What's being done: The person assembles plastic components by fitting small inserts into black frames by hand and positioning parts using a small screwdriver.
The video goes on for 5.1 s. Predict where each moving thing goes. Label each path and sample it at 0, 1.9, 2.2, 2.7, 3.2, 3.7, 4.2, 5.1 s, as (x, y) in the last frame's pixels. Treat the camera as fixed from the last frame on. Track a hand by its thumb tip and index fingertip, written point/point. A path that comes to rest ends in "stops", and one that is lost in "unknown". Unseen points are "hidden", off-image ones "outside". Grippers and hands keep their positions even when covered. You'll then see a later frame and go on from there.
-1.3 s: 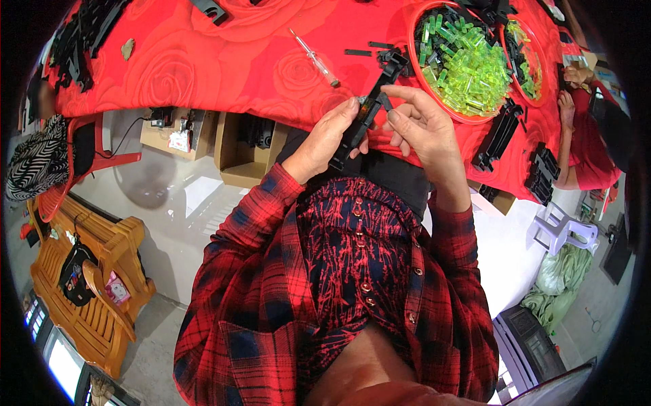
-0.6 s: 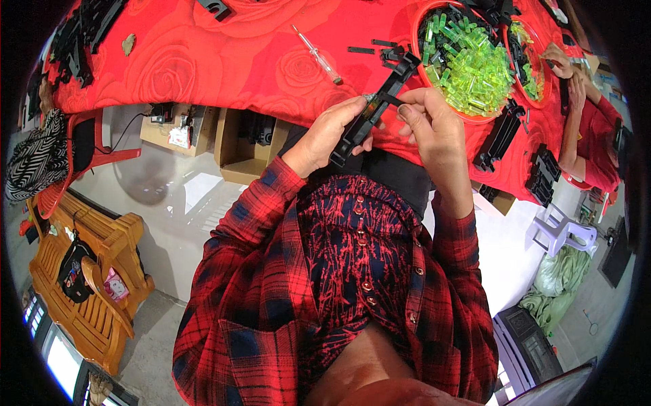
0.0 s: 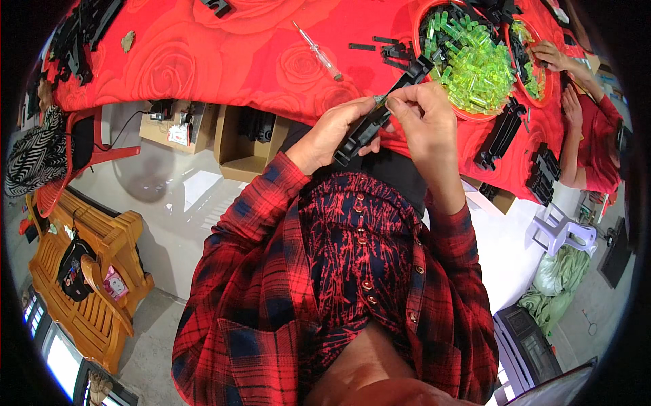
long black plastic frame: (380, 114) (390, 114) (394, 111) (392, 113) (387, 114) (394, 120) (395, 127) (386, 105)
left hand: (367, 97)/(389, 114) (387, 119)/(392, 125) (385, 120)/(389, 126) (385, 122)/(393, 124) (382, 115)/(391, 132) (388, 120)/(401, 140) (389, 128)/(394, 146) (300, 58)/(358, 69)
right hand: (396, 102)/(396, 102) (397, 109)/(396, 104) (427, 96)/(442, 77) (406, 101)/(426, 80) (392, 112)/(420, 83) (394, 123)/(430, 97) (398, 136)/(430, 106) (439, 108)/(449, 93)

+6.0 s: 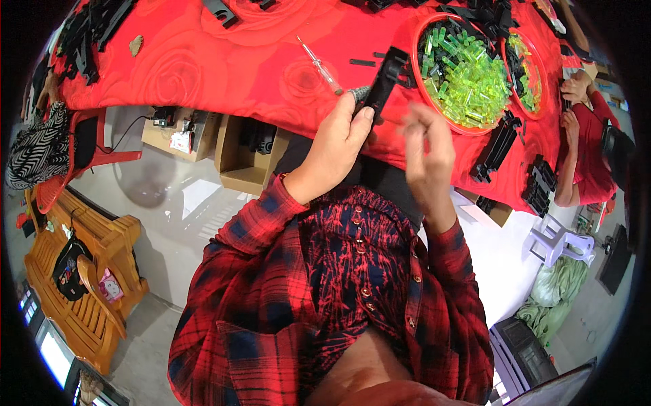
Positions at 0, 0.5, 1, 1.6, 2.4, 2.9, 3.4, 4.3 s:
long black plastic frame: (373, 104) (394, 120) (398, 131) (396, 139) (394, 141) (284, 108) (331, 115) (367, 120)
small clear-handled screwdriver: (320, 66) (320, 66) (320, 66) (320, 66) (320, 66) (320, 66) (410, 63) (411, 117)
left hand: (370, 110)/(372, 105) (390, 127)/(382, 136) (396, 137)/(391, 141) (384, 152)/(392, 137) (378, 164)/(391, 146) (296, 145)/(279, 111) (326, 147)/(314, 111) (362, 137)/(358, 113)
right hand: (405, 127)/(409, 109) (419, 93)/(414, 81) (425, 112)/(426, 96) (448, 98)/(438, 90) (445, 95)/(429, 88) (347, 74)/(355, 68) (416, 84)/(415, 83) (421, 121)/(423, 125)

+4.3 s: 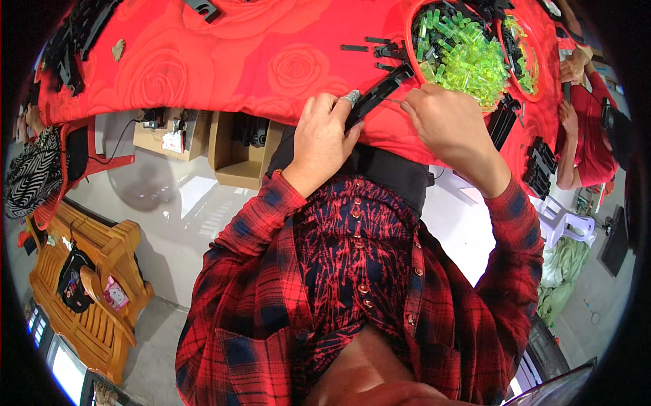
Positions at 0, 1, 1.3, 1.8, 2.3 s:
small clear-handled screwdriver: (409, 103) hidden hidden (442, 100) (470, 99)
left hand: (358, 125)/(352, 101) (360, 124)/(351, 106) (358, 124)/(351, 103) (352, 109)/(374, 91) (359, 133)/(380, 123)
right hand: (419, 106)/(421, 110) (410, 106)/(413, 108) (412, 108)/(415, 110) (453, 110)/(447, 111) (474, 114)/(463, 113)

